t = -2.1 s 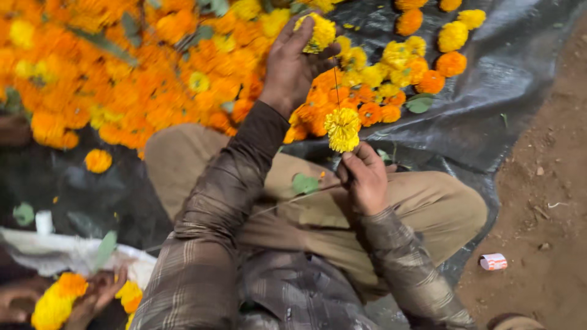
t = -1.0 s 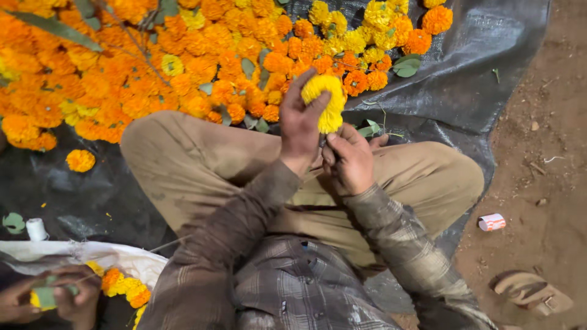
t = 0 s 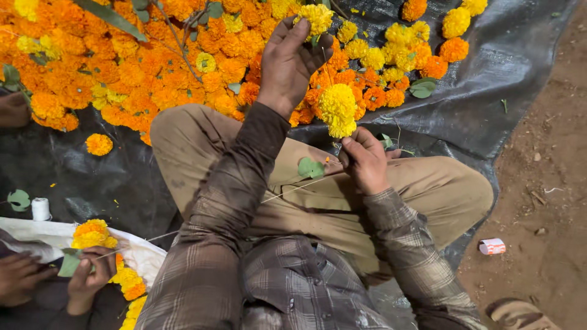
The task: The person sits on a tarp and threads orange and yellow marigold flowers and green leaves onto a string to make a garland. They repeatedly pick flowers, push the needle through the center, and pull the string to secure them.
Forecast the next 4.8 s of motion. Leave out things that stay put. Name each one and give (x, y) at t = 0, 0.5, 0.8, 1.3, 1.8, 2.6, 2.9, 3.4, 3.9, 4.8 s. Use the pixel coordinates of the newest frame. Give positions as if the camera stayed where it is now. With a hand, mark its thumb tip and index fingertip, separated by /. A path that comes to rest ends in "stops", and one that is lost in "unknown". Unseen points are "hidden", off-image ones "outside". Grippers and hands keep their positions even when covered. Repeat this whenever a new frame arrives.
long needle with white string: (346, 138) (346, 138) (344, 138) (335, 127) (333, 121) (324, 118) (321, 118) (331, 132) (350, 150) (345, 150)
yellow marigold flower: (342, 125) (343, 124) (342, 124) (333, 112) (330, 103) (321, 100) (318, 98) (333, 118) (352, 135) (341, 133)
yellow marigold flower: (338, 101) (337, 101) (337, 101) (328, 91) (329, 84) (321, 82) (318, 80) (335, 102) (359, 115) (336, 113)
yellow marigold flower: (315, 18) (315, 18) (314, 18) (312, 27) (321, 54) (321, 54) (313, 51) (333, 78) (364, 90) (332, 90)
left hand: (300, 23)/(303, 19) (301, 28)/(305, 26) (299, 26)/(305, 24) (305, 36)/(302, 25) (317, 63)/(310, 50) (310, 53)/(319, 47) (307, 53)/(313, 48) (330, 81)/(331, 77) (314, 76)/(327, 69) (283, 23)/(287, 9)
right hand: (347, 138)/(340, 141) (349, 138)/(343, 141) (349, 137)/(345, 139) (339, 127)/(337, 131) (338, 125)/(333, 127) (325, 133)/(320, 133) (326, 135)/(320, 136) (332, 133)/(327, 134) (349, 155)/(343, 149) (348, 150)/(346, 154)

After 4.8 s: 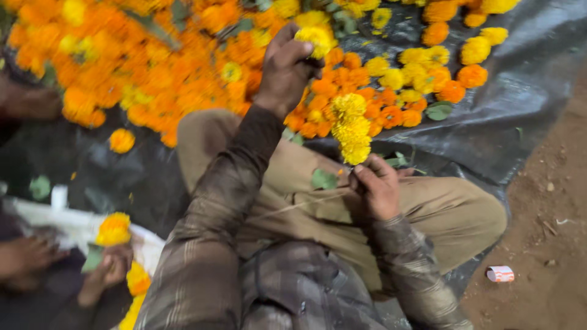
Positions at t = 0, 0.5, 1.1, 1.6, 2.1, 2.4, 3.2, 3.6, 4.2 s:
long needle with white string: (358, 166) (342, 187) (345, 193) (326, 183) (381, 153) (369, 155) (342, 169) (336, 171) (377, 148)
yellow marigold flower: (355, 149) (325, 187) (328, 196) (322, 187) (383, 149) (365, 149) (332, 167) (318, 185) (302, 216)
yellow marigold flower: (351, 129) (320, 163) (322, 171) (320, 163) (393, 127) (369, 127) (338, 145) (329, 165) (323, 202)
yellow marigold flower: (349, 107) (315, 138) (318, 145) (323, 137) (398, 105) (374, 105) (342, 123) (338, 143) (343, 185)
yellow marigold flower: (315, 41) (259, 85) (255, 105) (309, 133) (402, 91) (373, 90) (330, 114) (329, 130) (344, 178)
left hand: (308, 42)/(313, 29) (265, 65)/(270, 50) (274, 80)/(271, 60) (310, 114)/(304, 86) (369, 128)/(366, 81) (358, 78)/(353, 55) (336, 99)/(342, 92) (338, 128)/(339, 107) (359, 164)/(369, 150)
right hand: (360, 167)/(358, 170) (344, 188)/(343, 192) (349, 195)/(345, 195) (327, 188)/(325, 186) (381, 159)/(377, 154) (367, 156)/(363, 151) (343, 171)/(342, 174) (335, 173)/(331, 175) (387, 144)/(382, 136)

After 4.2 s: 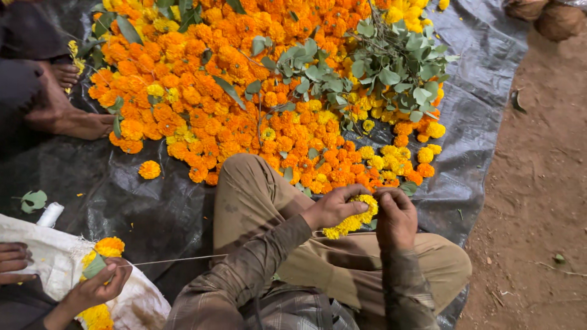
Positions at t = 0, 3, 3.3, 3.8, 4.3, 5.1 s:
long needle with white string: (378, 199) (408, 213) (408, 204) (365, 185) (351, 195) (351, 196)
yellow marigold flower: (334, 230) (144, 265) stops
yellow marigold flower: (349, 223) (163, 260) stops
yellow marigold flower: (361, 214) (181, 253) stops
yellow marigold flower: (367, 204) hidden hidden (189, 251) stops
orange marigold flower: hidden hidden hidden (344, 160) (343, 147) (344, 152)
left hand: (367, 207)/(372, 200) (340, 183)/(339, 176) (341, 197)/(346, 193) (335, 153)/(336, 147) (336, 151)/(333, 141) (334, 157)/(330, 146)
right hand: (385, 195)/(381, 191) (423, 215)/(414, 218) (410, 212)/(402, 213) (380, 220)/(373, 221) (367, 238)/(360, 238) (366, 239)/(360, 240)

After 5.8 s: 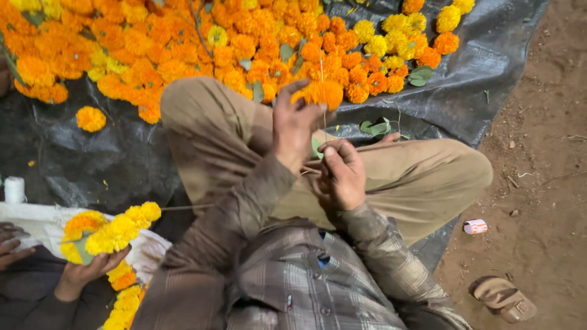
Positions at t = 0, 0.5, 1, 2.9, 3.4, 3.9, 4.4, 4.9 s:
long needle with white string: (324, 115) (343, 133) (350, 129) (339, 102) (335, 98) (334, 144) stops
orange marigold flower: (323, 94) (344, 116) (352, 115) (342, 116) (338, 111) (327, 129) stops
round green leaves: hidden hidden hidden hidden hidden (294, 36) (292, 24) (306, 48)
left hand: (317, 104)/(303, 80) (335, 119)/(342, 93) (352, 20)/(349, 15) unknown
right hand: (331, 150)/(325, 152) (341, 136)/(337, 136) (351, 131)/(345, 129) (347, 130)/(343, 133) (342, 126)/(339, 127) (336, 145)/(337, 153) stops

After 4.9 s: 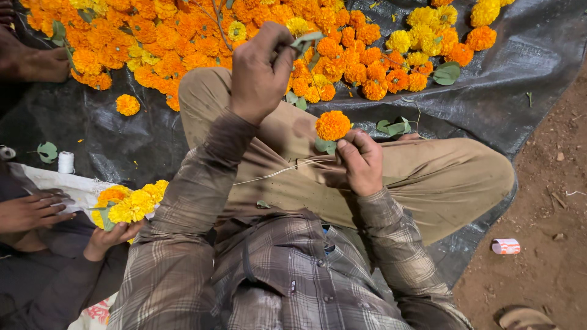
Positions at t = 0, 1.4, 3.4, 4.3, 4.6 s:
long needle with white string: (339, 141) (347, 143) (319, 128) (362, 141) (365, 141)
orange marigold flower: (333, 126) (347, 130) (328, 170) (362, 129) (366, 130)
round green leaves: (306, 39) (350, 117) (323, 155) (363, 122) (367, 123)
left hand: (292, 48)/(288, 44) (366, 60)/(376, 42) unknown
right hand: (341, 141)/(342, 150) (351, 141)/(345, 135) (333, 186)/(331, 181) (368, 139)/(362, 134) (368, 139)/(363, 133)

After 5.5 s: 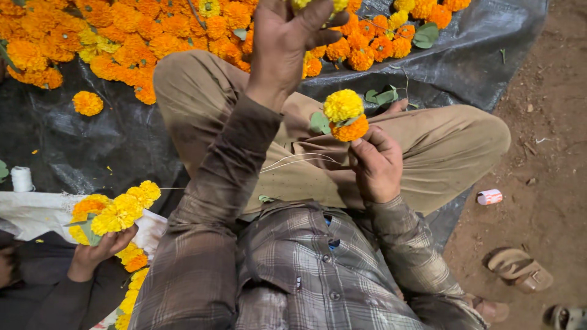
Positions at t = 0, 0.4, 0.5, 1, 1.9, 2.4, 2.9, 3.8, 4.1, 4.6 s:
long needle with white string: (354, 142) (368, 116) (371, 112) (369, 111) (348, 143) (350, 141) (340, 127) (353, 117) (330, 33) (324, 36)
orange marigold flower: (349, 128) (365, 102) (368, 100) (368, 100) (342, 130) (344, 128) (335, 115) (353, 107) (347, 106) (354, 119)
round green leaves: (347, 121) (356, 108) (358, 107) (367, 94) (335, 128) (337, 125) (330, 108) (352, 101) (341, 100) (347, 115)
yellow marigold flower: (343, 105) (363, 85) (368, 82) (367, 83) (331, 114) (333, 111) (329, 95) (353, 90) (341, 89) (346, 103)
yellow marigold flower: (319, 6) (365, 57) (369, 57) (366, 61) (320, 94) (323, 92) (325, 79) (353, 75) (338, 75) (340, 87)
yellow marigold flower: hidden hidden hidden outside (270, 12) (282, 15) (320, 56) (355, 60) (336, 58) (337, 72)
left hand: (320, 4)/outside (369, 69)/(369, 31) (367, 22)/(373, 10) outside (255, 9)/outside (274, 10)/(285, 11) (328, 57)/(331, 52) outside/(377, 1) outside outside
right hand: (359, 139)/(355, 142) (372, 111)/(366, 111) (373, 110)/(366, 108) (373, 108)/(366, 103) (351, 140)/(348, 139) (353, 139)/(349, 139) (345, 128)/(341, 132) (357, 113)/(346, 112) (351, 117)/(344, 120) (359, 132)/(351, 127)

